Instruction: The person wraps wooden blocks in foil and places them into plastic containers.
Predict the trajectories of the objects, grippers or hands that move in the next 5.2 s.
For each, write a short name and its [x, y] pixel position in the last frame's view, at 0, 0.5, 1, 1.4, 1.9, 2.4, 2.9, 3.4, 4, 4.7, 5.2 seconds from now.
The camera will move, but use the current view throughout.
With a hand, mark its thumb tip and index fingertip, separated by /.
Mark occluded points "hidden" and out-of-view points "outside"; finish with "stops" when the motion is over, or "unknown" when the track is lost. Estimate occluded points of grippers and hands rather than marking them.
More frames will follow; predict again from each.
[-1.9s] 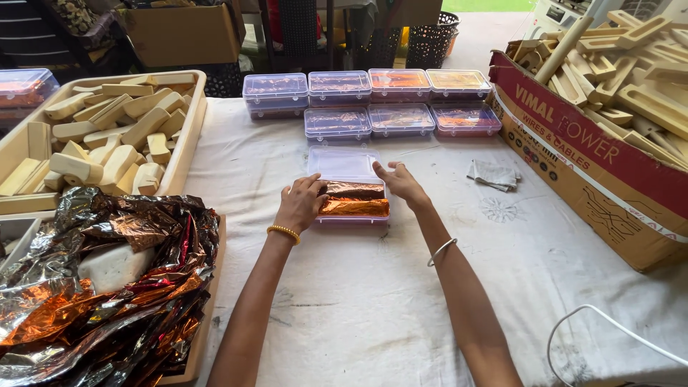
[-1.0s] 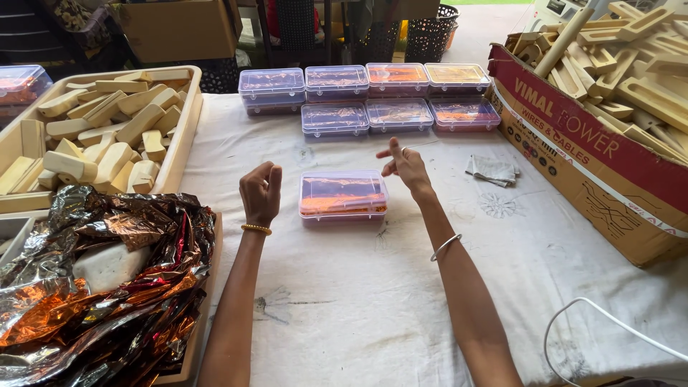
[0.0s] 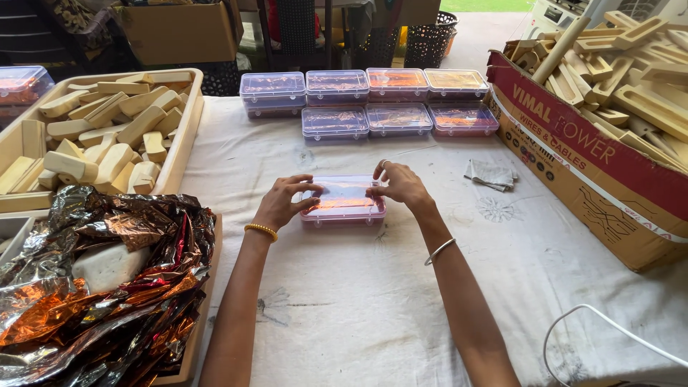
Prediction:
clear plastic container with foil-wrapped blocks: [343, 201] [337, 197] [326, 190] [251, 163] [260, 131] [263, 126] [291, 128] stops
slotted wooden block: hidden hidden hidden hidden hidden hidden hidden hidden [685, 102] outside outside
left hand: [319, 204]/[320, 190] [333, 208]/[330, 184] [346, 204]/[363, 183] [268, 165]/[266, 150] [270, 134]/[270, 121] [280, 129]/[279, 116] [352, 129]/[330, 94] [387, 206]/[369, 185] [383, 216]/[366, 193] [383, 220]/[365, 198] [383, 221]/[365, 199]
right hand: [366, 195]/[379, 176] [355, 228]/[369, 170] [362, 215]/[368, 171] [378, 179]/[395, 144] [376, 191]/[389, 155] [376, 194]/[386, 159] [457, 111]/[495, 59] [651, 122]/outside outside outside outside

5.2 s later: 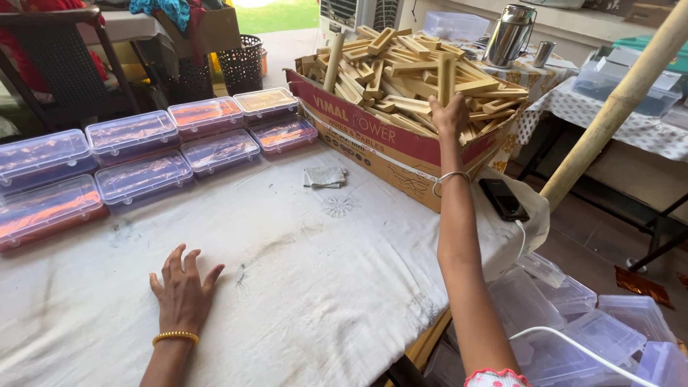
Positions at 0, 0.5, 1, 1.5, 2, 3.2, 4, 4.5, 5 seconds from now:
slotted wooden block: [446, 80] [474, 82] [449, 115] [392, 85] [206, 256] [216, 253] [194, 258] [191, 257] [196, 252]
slotted wooden block: hidden [434, 120] [427, 111] [395, 94] [202, 239] [258, 210] stops
small grey cloth: [325, 175] [325, 175] [325, 175] [325, 175] [325, 175] [327, 179] [215, 243] [214, 240] [189, 259]
left hand: [223, 268]/[197, 253] [222, 269]/[196, 255] [223, 269]/[199, 256] [220, 265]/[195, 249] [166, 257]/[169, 249] [197, 276]/[184, 256] [188, 274]/[170, 261] [182, 278]/[166, 262] [182, 279]/[166, 264]
right hand: [429, 99]/[446, 103] [476, 92]/[488, 108] [437, 128]/[447, 119] [420, 84]/[410, 68] [232, 248]/[212, 230] [319, 182]/[325, 175] [197, 256]/[204, 247] [192, 262]/[200, 248] [187, 297]/[176, 269]

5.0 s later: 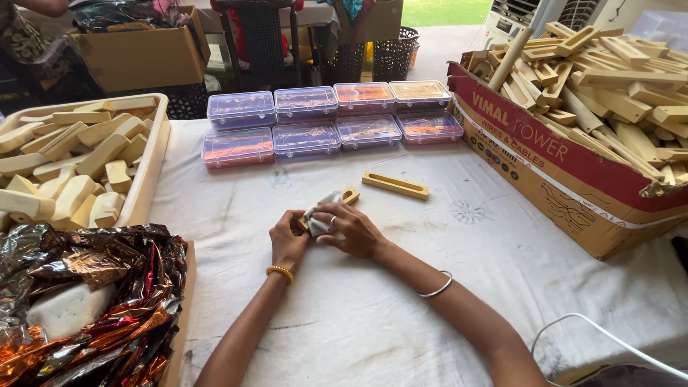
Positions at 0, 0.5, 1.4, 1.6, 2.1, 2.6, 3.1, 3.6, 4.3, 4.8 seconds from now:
small grey cloth: [323, 213] [335, 203] [346, 196] [329, 200] [342, 196] [318, 211] [334, 200] [346, 195] [316, 220] [322, 209]
right hand: [317, 242]/[315, 216] [325, 216]/[326, 206] [329, 211]/[338, 190] [318, 233]/[312, 208] [326, 218]/[332, 193] [317, 243]/[305, 219] [320, 226]/[323, 194] [325, 218]/[339, 185] [320, 232]/[303, 220] [324, 222]/[320, 198]

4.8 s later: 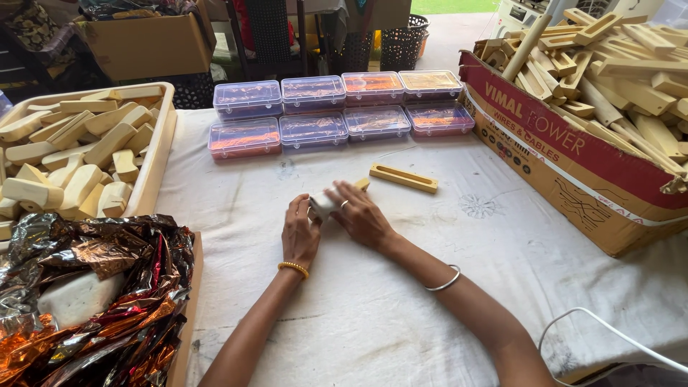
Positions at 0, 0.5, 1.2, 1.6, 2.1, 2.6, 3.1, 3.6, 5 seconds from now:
slotted wooden block: [341, 198] [334, 202] [332, 201] [327, 200] [330, 196] [335, 198] [333, 198] [342, 200] [335, 203]
small grey cloth: [329, 201] [328, 201] [325, 201] [359, 190] [325, 202] [326, 208] [353, 187] [323, 209] [341, 210]
left hand: [320, 217]/[311, 201] [313, 215]/[312, 202] [316, 215]/[309, 201] [311, 216]/[308, 196] [304, 199]/[307, 196] [332, 213]/[318, 198] [323, 212]/[314, 198] [322, 217]/[305, 189] [327, 219]/[313, 197]
right hand: [331, 215]/[327, 190] [334, 204]/[329, 187] [329, 219]/[314, 202] [349, 202]/[345, 179] [334, 209]/[333, 190] [328, 220]/[320, 193] [352, 191]/[353, 175] [332, 214]/[320, 199] [335, 202]/[338, 200]

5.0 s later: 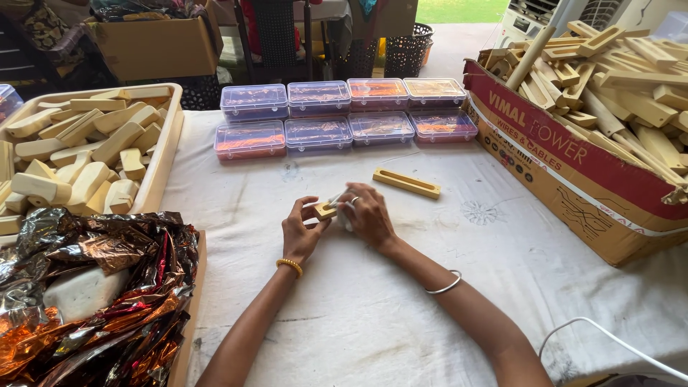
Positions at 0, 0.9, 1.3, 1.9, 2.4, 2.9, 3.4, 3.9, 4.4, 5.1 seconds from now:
slotted wooden block: [339, 205] [337, 202] [343, 202] [339, 203] [338, 201] [341, 199] [340, 200] [353, 201] [338, 206] [341, 208]
small grey cloth: [345, 212] [355, 204] [340, 222] [357, 203] [342, 209] [325, 211] [357, 192] [336, 209] [364, 198] [353, 200]
right hand: [339, 204]/[342, 202] [348, 195]/[360, 183] [340, 209]/[342, 190] [351, 193]/[363, 181] [336, 219]/[332, 211] [332, 219]/[318, 202] [355, 193]/[354, 178] [337, 215]/[333, 196] [374, 197]/[362, 179] [351, 205]/[341, 197]

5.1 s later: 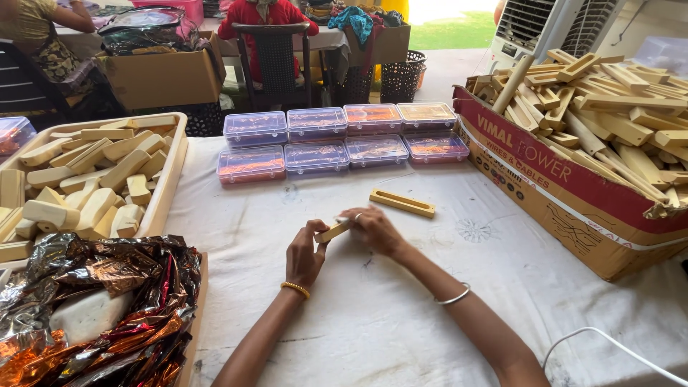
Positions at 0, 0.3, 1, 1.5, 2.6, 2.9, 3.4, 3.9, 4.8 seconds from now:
slotted wooden block: [338, 229] [340, 228] [339, 228] [346, 225] [348, 223] [342, 224] [352, 222] [342, 224] [350, 224]
small grey cloth: [349, 220] [354, 216] [362, 219] [329, 228] [330, 229] [365, 213] [342, 225] [363, 214] [372, 210]
left hand: [328, 237]/[321, 225] [328, 237]/[326, 230] [325, 237]/[319, 222] [327, 236]/[310, 219] [330, 237]/[313, 217] [333, 236]/[317, 218] [329, 238]/[318, 211] [332, 237]/[319, 219] [333, 236]/[327, 227]
right hand: [348, 225]/[338, 218] [358, 217]/[348, 211] [361, 211]/[357, 208] [335, 229]/[324, 221] [331, 228]/[326, 211] [366, 207]/[364, 200] [319, 236]/[314, 224] [354, 217]/[355, 202] [369, 207]/[373, 200]

